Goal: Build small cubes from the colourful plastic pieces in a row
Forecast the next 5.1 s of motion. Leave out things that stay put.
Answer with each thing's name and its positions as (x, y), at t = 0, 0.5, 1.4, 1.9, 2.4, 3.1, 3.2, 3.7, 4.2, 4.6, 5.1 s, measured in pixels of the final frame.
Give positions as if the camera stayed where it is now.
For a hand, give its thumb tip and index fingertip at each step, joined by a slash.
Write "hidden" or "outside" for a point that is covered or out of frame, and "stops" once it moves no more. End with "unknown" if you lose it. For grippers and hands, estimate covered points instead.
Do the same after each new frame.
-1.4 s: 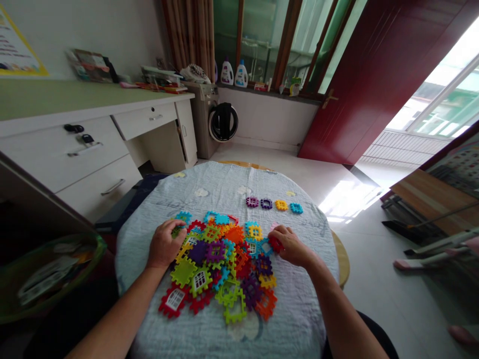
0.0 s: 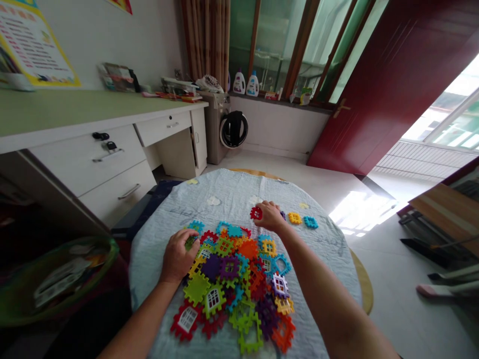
red plastic square piece: (257, 213) (247, 211) stops
yellow plastic square piece: (269, 247) (269, 247) (269, 247) (269, 247) (269, 247) (269, 247) (269, 247) (275, 252) (277, 252) (283, 253) (281, 253)
right hand: (255, 222)/(256, 211) (248, 220)/(248, 211) (248, 219)/(248, 208) (247, 220)/(247, 208) (268, 210)/(268, 202) (280, 258)/(274, 244) (279, 258)/(272, 240) (286, 254)/(277, 242) (276, 256)/(271, 245) (282, 253)/(282, 248) (298, 248)/(291, 245)

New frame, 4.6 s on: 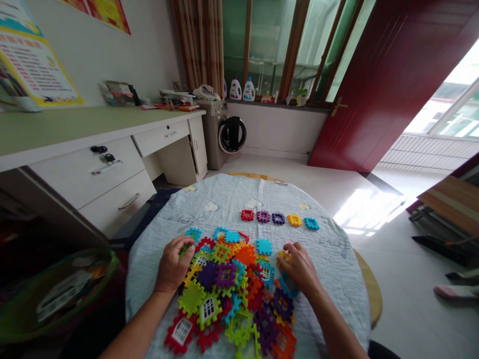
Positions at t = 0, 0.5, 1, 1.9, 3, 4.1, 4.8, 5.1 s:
orange plastic square piece: (246, 254) (246, 254) (246, 254) (246, 254) hidden (205, 277) stops
left hand: (192, 246)/(193, 243) (193, 246)/(194, 244) (188, 250)/(193, 245) (206, 239)/(210, 234) (205, 254)/(214, 253) (215, 257)/(215, 241) (198, 291)/(216, 269) (200, 290)/(214, 269)
right hand: (281, 257)/(281, 252) (297, 251)/(291, 248) (287, 253)/(285, 252) (286, 249)/(287, 246) stops

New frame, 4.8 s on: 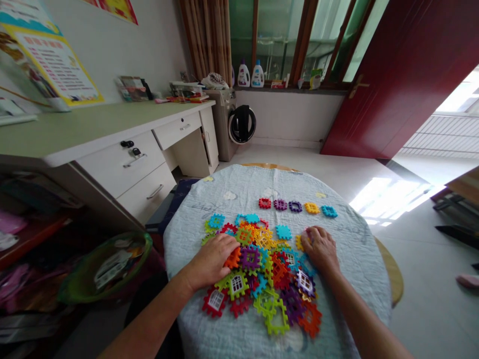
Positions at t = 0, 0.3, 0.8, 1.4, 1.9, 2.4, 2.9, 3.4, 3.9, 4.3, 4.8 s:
orange plastic square piece: (233, 257) (233, 256) (232, 256) (247, 198) stops
light blue plastic frame piece: (241, 219) (241, 219) (241, 219) (241, 219) (241, 219) (241, 219) (241, 223) (242, 227) (242, 232) (236, 233) (230, 233)
left hand: (228, 268)/(241, 250) (229, 267)/(240, 250) (227, 266)/(237, 253) (245, 205)/(247, 197) (246, 208)/(249, 200) (246, 209)/(250, 197) (252, 223)/(253, 217) (245, 225)/(250, 224) (247, 227)/(250, 223) (240, 237)/(246, 231) (224, 237)/(234, 229)

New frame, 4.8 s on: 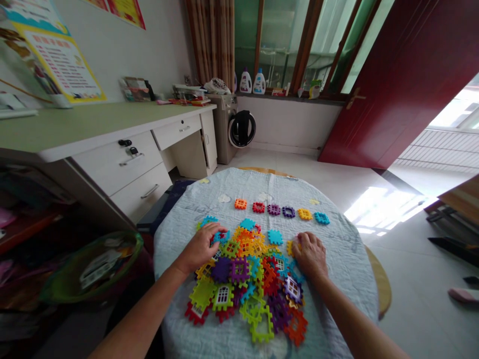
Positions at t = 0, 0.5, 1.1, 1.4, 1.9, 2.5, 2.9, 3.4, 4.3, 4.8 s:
light blue plastic square piece: (209, 221) (209, 221) (211, 222) (212, 222) (218, 215) (224, 221) (234, 223) (235, 223) (277, 237) (274, 237)
light blue plastic frame piece: (222, 236) (222, 234) (232, 224) (233, 224) (233, 224) (233, 224) hidden hidden hidden hidden
left hand: (215, 240)/(225, 232) (215, 239)/(224, 229) (226, 220)/(234, 215) (208, 229)/(220, 214) (217, 220)/(222, 220) (219, 228)/(226, 215) (229, 229)/(238, 218) (230, 232)/(237, 220) (276, 246)/(276, 233) (224, 230)/(221, 217)
right hand: (296, 240)/(297, 237) (296, 240)/(297, 237) (297, 241)/(298, 237) (297, 240)/(297, 237) (297, 241)/(297, 237) (296, 240)/(297, 237) (296, 240)/(297, 237) (297, 240)/(298, 237) (298, 240)/(297, 238) (285, 242)/(284, 226)

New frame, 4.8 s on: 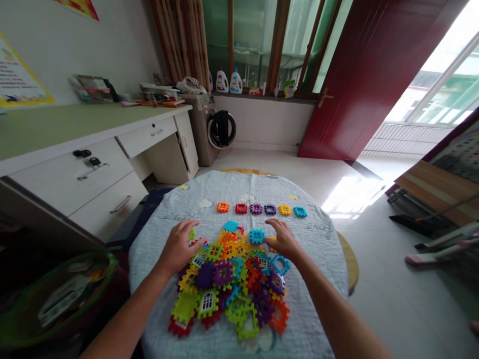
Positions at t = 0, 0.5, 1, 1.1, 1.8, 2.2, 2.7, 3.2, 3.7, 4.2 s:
light blue plastic square piece: (257, 236) (256, 236) (299, 209) stops
left hand: (205, 237)/(202, 224) (183, 243)/(180, 239) (181, 244)/(179, 241) (182, 244)/(179, 241) (181, 245)/(179, 242) (182, 244)/(180, 242) (180, 249)/(183, 244) stops
right hand: (267, 239)/(265, 224) (260, 247)/(257, 232) (300, 218)/(297, 207) (305, 216)/(301, 205) (305, 218)/(298, 205) (301, 219)/(303, 203) (286, 246)/(286, 241) (286, 247)/(287, 242) (291, 250)/(287, 241) (290, 249)/(287, 241)

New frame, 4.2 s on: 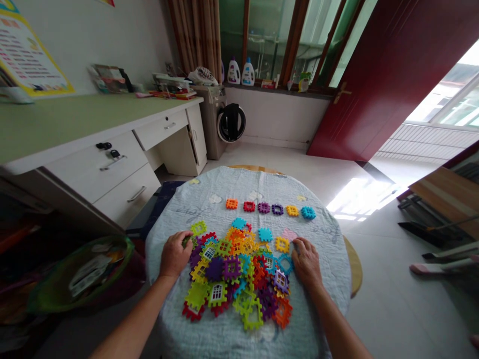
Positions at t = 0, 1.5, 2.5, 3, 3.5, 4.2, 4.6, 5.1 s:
yellow plastic square piece: (282, 244) (282, 244) (281, 242) (290, 230) (292, 208) stops
left hand: (190, 240)/(193, 236) (191, 240)/(193, 236) (191, 240)/(193, 236) (191, 240)/(193, 236) (191, 240)/(193, 236) (191, 239)/(193, 236) (198, 244)/(196, 234) (229, 302)/(232, 265)
right hand: (295, 250)/(292, 242) (257, 256)/(256, 243) (279, 250)/(281, 237) (289, 237)/(289, 223) (291, 216)/(291, 205) (286, 227)/(286, 215) (254, 292)/(256, 255) (265, 262)/(262, 249)

